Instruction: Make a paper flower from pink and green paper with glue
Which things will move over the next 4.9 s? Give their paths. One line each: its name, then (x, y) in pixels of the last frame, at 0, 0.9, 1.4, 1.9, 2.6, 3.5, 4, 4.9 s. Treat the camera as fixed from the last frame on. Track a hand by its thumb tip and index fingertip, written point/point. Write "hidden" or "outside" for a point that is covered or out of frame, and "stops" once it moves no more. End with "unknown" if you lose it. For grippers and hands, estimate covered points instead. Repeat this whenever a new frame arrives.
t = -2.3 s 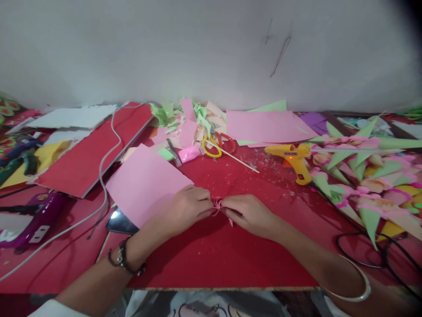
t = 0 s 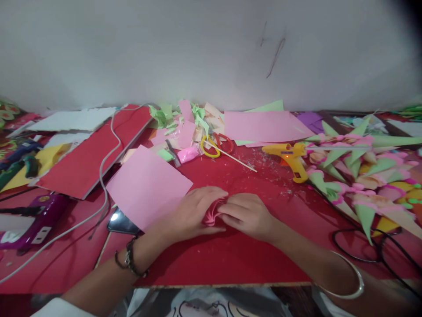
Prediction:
pink paper flower: (211, 216) (207, 216) (166, 220) (148, 227) (117, 214) (130, 210) (149, 211) hidden
green paper cone: (165, 156) (165, 156) (165, 156) (165, 156) (165, 156) (163, 159) (185, 183) (225, 176)
pink paper sheet: (148, 188) (148, 188) (148, 188) (140, 170) (127, 162) (132, 163) (140, 161) (140, 161)
left hand: (226, 231)/(226, 197) (220, 220)/(219, 208) (183, 222)/(179, 217) (157, 223)/(161, 209) (126, 208)/(121, 183) (140, 203)/(135, 184) (154, 208)/(157, 189) (214, 197)/(212, 168)
right hand: (222, 214)/(218, 215) (220, 209)/(213, 204) (182, 193)/(183, 167) (168, 159)/(158, 145) (149, 196)/(136, 193) (148, 188)/(153, 177) (194, 178)/(194, 179) (238, 175)/(237, 177)

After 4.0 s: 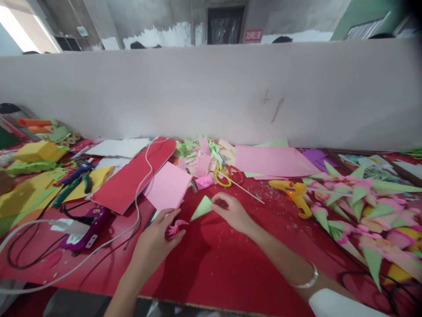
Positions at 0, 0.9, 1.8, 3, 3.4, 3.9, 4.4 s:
pink paper flower: (174, 230) hidden (208, 220) stops
green paper cone: (202, 208) (237, 204) (204, 190) (208, 200) stops
yellow hot glue gun: (293, 191) (293, 191) (291, 188) (242, 193) stops
left hand: (180, 227)/(182, 211) (227, 223)/(226, 198) (212, 193)/(208, 196) (211, 197)/(209, 195) (211, 197)/(208, 196) (207, 195)/(206, 198) (206, 198)/(206, 198)
right hand: (212, 205)/(212, 205) (248, 206)/(247, 208) (291, 199)/(301, 194) (235, 206)/(245, 213) (240, 207)/(241, 209) (251, 204)/(249, 207) (241, 201)/(247, 196)

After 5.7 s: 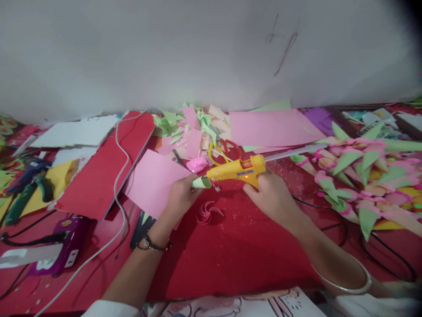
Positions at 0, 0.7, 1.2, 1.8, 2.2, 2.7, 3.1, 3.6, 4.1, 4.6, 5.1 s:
yellow hot glue gun: (242, 170) (240, 172) (241, 177) (242, 174) (250, 175) (290, 180) (279, 192) stops
left hand: (200, 186)/(200, 187) (201, 185)/(200, 188) (199, 185)/(197, 186) (200, 185)/(198, 188) (197, 184)/(196, 187) (202, 188)/(203, 187) (198, 193)/(205, 179) (209, 216)/(213, 206) (212, 217)/(216, 210) (212, 218)/(214, 210) (220, 231)/(218, 198)
right hand: (250, 183)/(246, 179) (243, 183)/(242, 177) (246, 189)/(242, 185) (248, 185)/(245, 177) (254, 186)/(253, 182) (279, 191)/(284, 191) (274, 201)/(276, 199) (296, 237)/(294, 219) (222, 218)/(216, 210) (214, 214)/(210, 215) (217, 213)/(213, 217)

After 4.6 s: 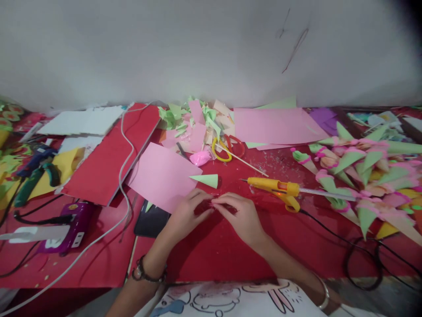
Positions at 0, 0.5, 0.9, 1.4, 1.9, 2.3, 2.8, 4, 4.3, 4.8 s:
pink paper flower: (212, 203) (211, 208) (211, 217) (208, 209) (210, 210) (214, 211) (218, 213) (220, 201) (220, 199) (222, 198)
left hand: (213, 209)/(215, 201) (220, 221)/(219, 190) (227, 234)/(229, 208) (227, 220)/(218, 207) (223, 213)/(216, 207) (218, 209)/(215, 185) (213, 218)/(221, 184) (225, 210)/(223, 195) (222, 206)/(218, 198) (217, 202)/(215, 192)
right hand: (215, 205)/(211, 205) (218, 204)/(214, 207) (217, 209)/(214, 214) (231, 202)/(226, 196) (222, 221)/(223, 197) (215, 224)/(214, 197) (217, 223)/(210, 210) (229, 208)/(221, 191) (226, 209)/(220, 187) (224, 211)/(222, 187)

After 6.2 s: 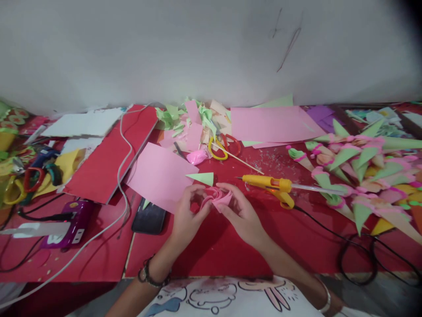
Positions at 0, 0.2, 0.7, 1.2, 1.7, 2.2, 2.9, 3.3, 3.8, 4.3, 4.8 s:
pink paper flower: (217, 197) (219, 196) (218, 200) (215, 198) (215, 195) (216, 197) (215, 209) (214, 211) (222, 202) (225, 209) (230, 209)
left hand: (209, 201)/(204, 189) (212, 203)/(212, 194) (222, 209)/(214, 195) (219, 204)/(216, 195) (215, 202)/(215, 193) (214, 201)/(212, 188) (214, 212)/(214, 209) (210, 211)/(212, 207) (218, 208)/(217, 197) (221, 220)/(225, 207) (223, 213)/(226, 205)
right hand: (219, 204)/(217, 186) (220, 204)/(218, 187) (218, 209)/(214, 192) (222, 205)/(213, 199) (217, 207)/(208, 199) (215, 206)/(208, 194) (214, 217)/(207, 208) (213, 220)/(206, 212) (220, 213)/(219, 192) (221, 216)/(219, 205) (227, 214)/(226, 207)

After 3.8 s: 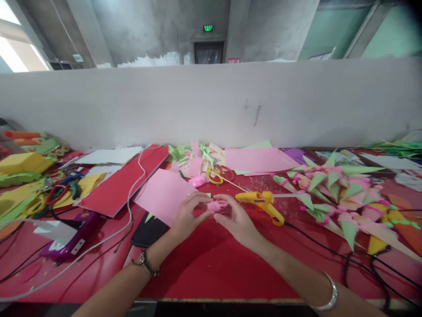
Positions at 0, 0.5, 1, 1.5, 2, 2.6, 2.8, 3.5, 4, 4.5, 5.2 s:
pink paper flower: (216, 206) (220, 214) (224, 216) (224, 217) (225, 219) (219, 216) (221, 219) (220, 222) (221, 223) (222, 221) (224, 216)
left hand: (213, 211)/(213, 203) (216, 226)/(219, 211) (218, 220)/(221, 213) (221, 217)/(222, 219) (218, 214)/(223, 217) (221, 220)/(219, 211) (222, 223)/(220, 216) (216, 219)/(216, 219) (217, 218)/(221, 218) (218, 220)/(214, 211) (218, 224)/(221, 221)
right hand: (215, 214)/(215, 198) (216, 220)/(215, 211) (222, 220)/(220, 213) (221, 223)/(219, 210) (220, 223)/(220, 214) (227, 218)/(219, 212) (227, 218)/(221, 217) (223, 227)/(219, 215) (226, 223)/(220, 213) (228, 221)/(230, 224) (229, 220)/(226, 220)

